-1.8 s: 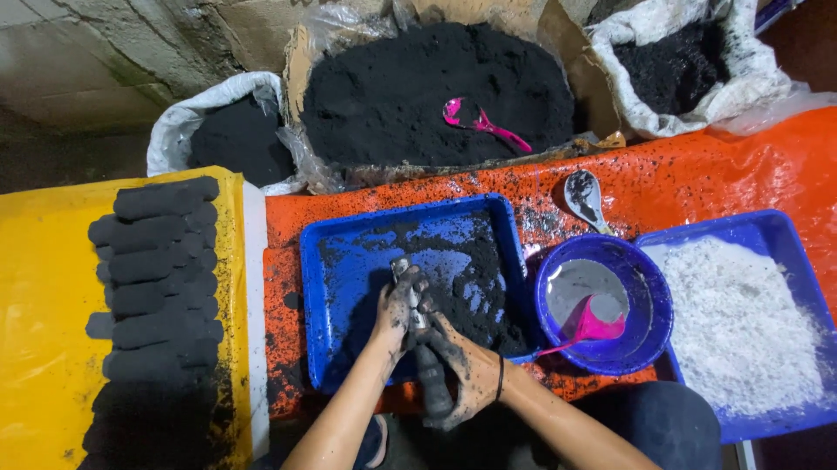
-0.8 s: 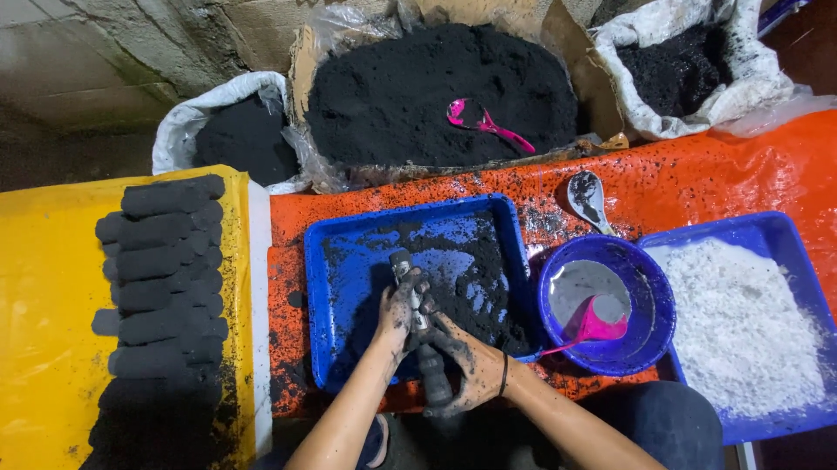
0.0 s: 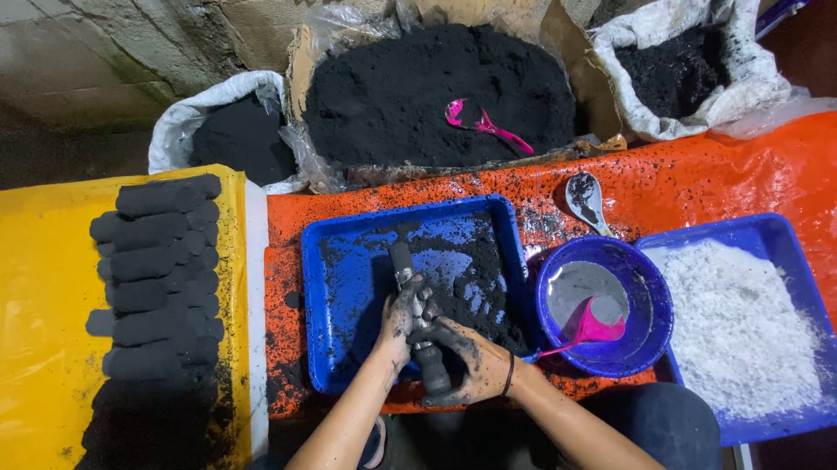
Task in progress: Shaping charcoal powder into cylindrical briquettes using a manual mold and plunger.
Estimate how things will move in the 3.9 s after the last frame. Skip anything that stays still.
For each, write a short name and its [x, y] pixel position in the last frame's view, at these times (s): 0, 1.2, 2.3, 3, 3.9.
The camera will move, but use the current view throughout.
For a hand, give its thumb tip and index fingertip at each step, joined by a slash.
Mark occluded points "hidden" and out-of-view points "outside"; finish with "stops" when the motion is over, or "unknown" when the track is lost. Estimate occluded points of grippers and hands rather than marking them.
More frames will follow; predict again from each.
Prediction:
metal tube mold: [413, 300] [401, 314] [418, 324] [402, 298] [349, 290]
black plunger: [432, 367] [428, 373] [464, 375] hidden hidden
cylindrical charcoal briquette: [400, 256] [392, 256] [381, 241] [174, 189] [106, 183]
left hand: [423, 279]/[422, 290] [405, 277]/[409, 289] [408, 296]/[408, 312] [435, 300]/[416, 307] [361, 269]/[379, 268]
right hand: [430, 402]/[412, 338] [446, 363]/[433, 329] [392, 260]/[390, 251] [168, 204]/[171, 186] [105, 192]/[126, 175]

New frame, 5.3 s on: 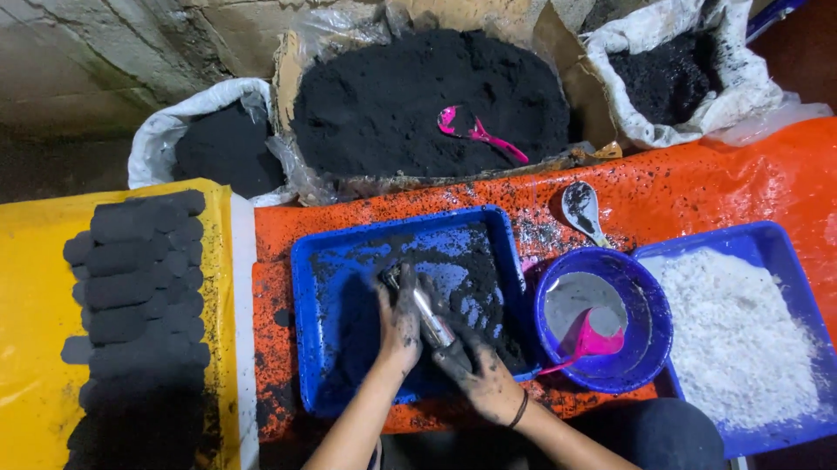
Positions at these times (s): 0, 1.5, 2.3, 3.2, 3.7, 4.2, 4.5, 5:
metal tube mold: [424, 311] [381, 302] [354, 311] [396, 330] [416, 328] [417, 356] [408, 351] [439, 348]
black plunger: [454, 360] [440, 363] [465, 349] [510, 286] [510, 284] [540, 253] [545, 248] [360, 285]
left hand: [402, 282]/[377, 273] [354, 281]/[355, 273] [340, 267]/[329, 256] [406, 322]/[401, 319] [421, 337]/[412, 304] [443, 332]/[423, 307] [438, 333]/[410, 292] [442, 357]/[434, 312]
right hand: [440, 361]/[445, 319] [457, 423]/[462, 368] [511, 384]/[491, 372] [515, 333]/[525, 310] [519, 320]/[527, 294] [548, 271]/[558, 252] [557, 269]/[563, 246] [388, 277]/[395, 250]

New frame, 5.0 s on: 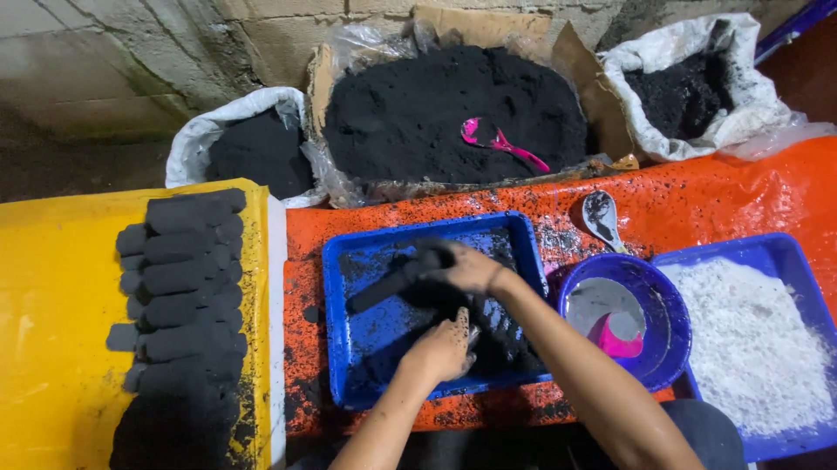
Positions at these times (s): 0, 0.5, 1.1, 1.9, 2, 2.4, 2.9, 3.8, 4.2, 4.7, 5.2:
metal tube mold: [466, 345] [476, 342] [483, 350] [436, 318] [434, 317] [429, 312] [422, 301] [399, 304] [386, 297] [383, 298] [396, 303]
black plunger: [394, 281] [354, 261] stops
left hand: [469, 353]/[460, 311] [467, 359]/[480, 345] [480, 365]/[477, 319] [435, 333]/[423, 294] [432, 328]/[422, 288] [431, 329]/[422, 283] [420, 321]/[411, 275] [395, 319]/[383, 279] [384, 317]/[364, 283] [382, 317]/[369, 276] [394, 328]/[381, 283]
right hand: [421, 273]/[426, 249] [388, 281]/[363, 270] [460, 277]/[461, 279] [494, 307]/[491, 306] [493, 302]/[490, 299] [478, 265]/[497, 243] [454, 334]/[458, 301] [433, 294]/[448, 256] [427, 347]/[423, 340] [427, 354]/[412, 326] [449, 315]/[449, 313]

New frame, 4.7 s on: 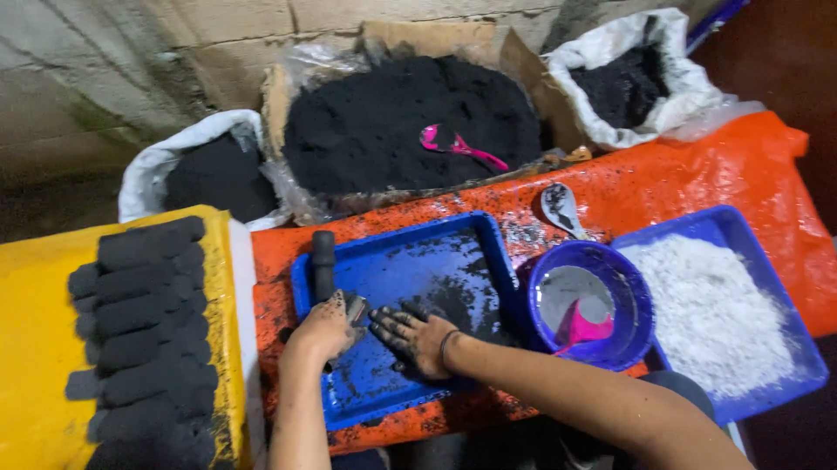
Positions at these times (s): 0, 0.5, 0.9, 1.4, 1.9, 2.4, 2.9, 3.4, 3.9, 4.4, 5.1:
metal tube mold: [354, 311] [366, 314] [354, 322] [360, 315] [367, 289] [388, 279] [429, 292] [418, 291] [433, 289] [433, 292] [429, 295]
left hand: [354, 329]/[338, 290] [367, 338]/[350, 296] [356, 330]/[351, 312] [357, 322]/[353, 309] [379, 294]/[357, 267] [387, 292]/[382, 270] [423, 313]/[426, 284] [421, 317]/[420, 298] [436, 304]/[437, 281] [431, 303]/[432, 278] [428, 309]/[434, 285]
right hand: [402, 361]/[385, 335] [423, 320]/[423, 318] [429, 368]/[455, 295] [402, 355]/[388, 320] [420, 329]/[413, 314] [444, 271]/[440, 301] [472, 226]/[463, 275] [424, 271]/[408, 264] [421, 370]/[454, 296] [421, 348]/[419, 327] [443, 297]/[437, 284]

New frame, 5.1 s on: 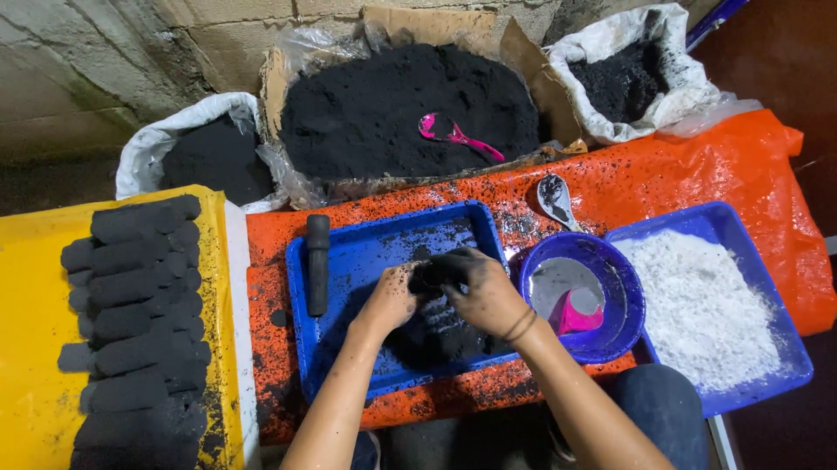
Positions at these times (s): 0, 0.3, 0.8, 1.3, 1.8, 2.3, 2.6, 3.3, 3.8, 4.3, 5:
right hand: [439, 280]/[433, 268] [445, 280]/[440, 270] [450, 341]/[455, 327] [462, 317]/[463, 311] [448, 275]/[441, 256] [426, 358]/[412, 327] [409, 351]/[405, 347] [435, 353]/[426, 351] [462, 350]/[471, 357] [443, 362]/[450, 356] [398, 371]/[390, 341]

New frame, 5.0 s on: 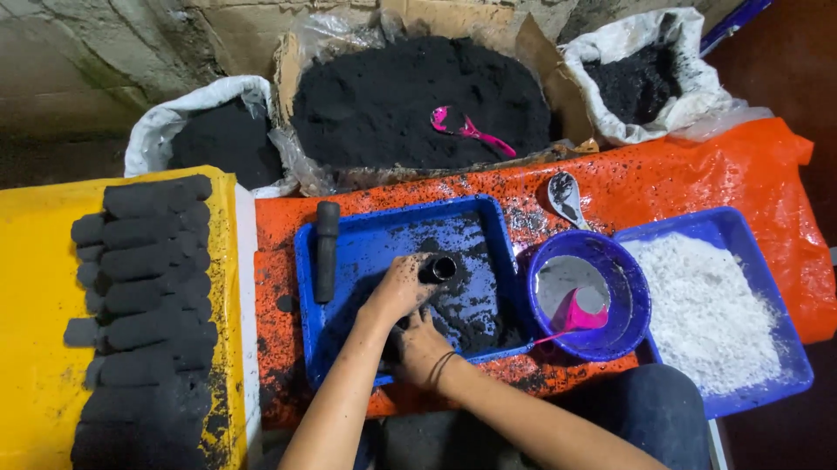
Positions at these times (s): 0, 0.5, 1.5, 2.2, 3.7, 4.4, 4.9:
right hand: [401, 361]/[395, 331] [400, 344]/[404, 345] [460, 303]/[468, 268] [453, 303]/[454, 295] [403, 357]/[407, 345] [418, 333]/[424, 328] [463, 270]/[461, 263]

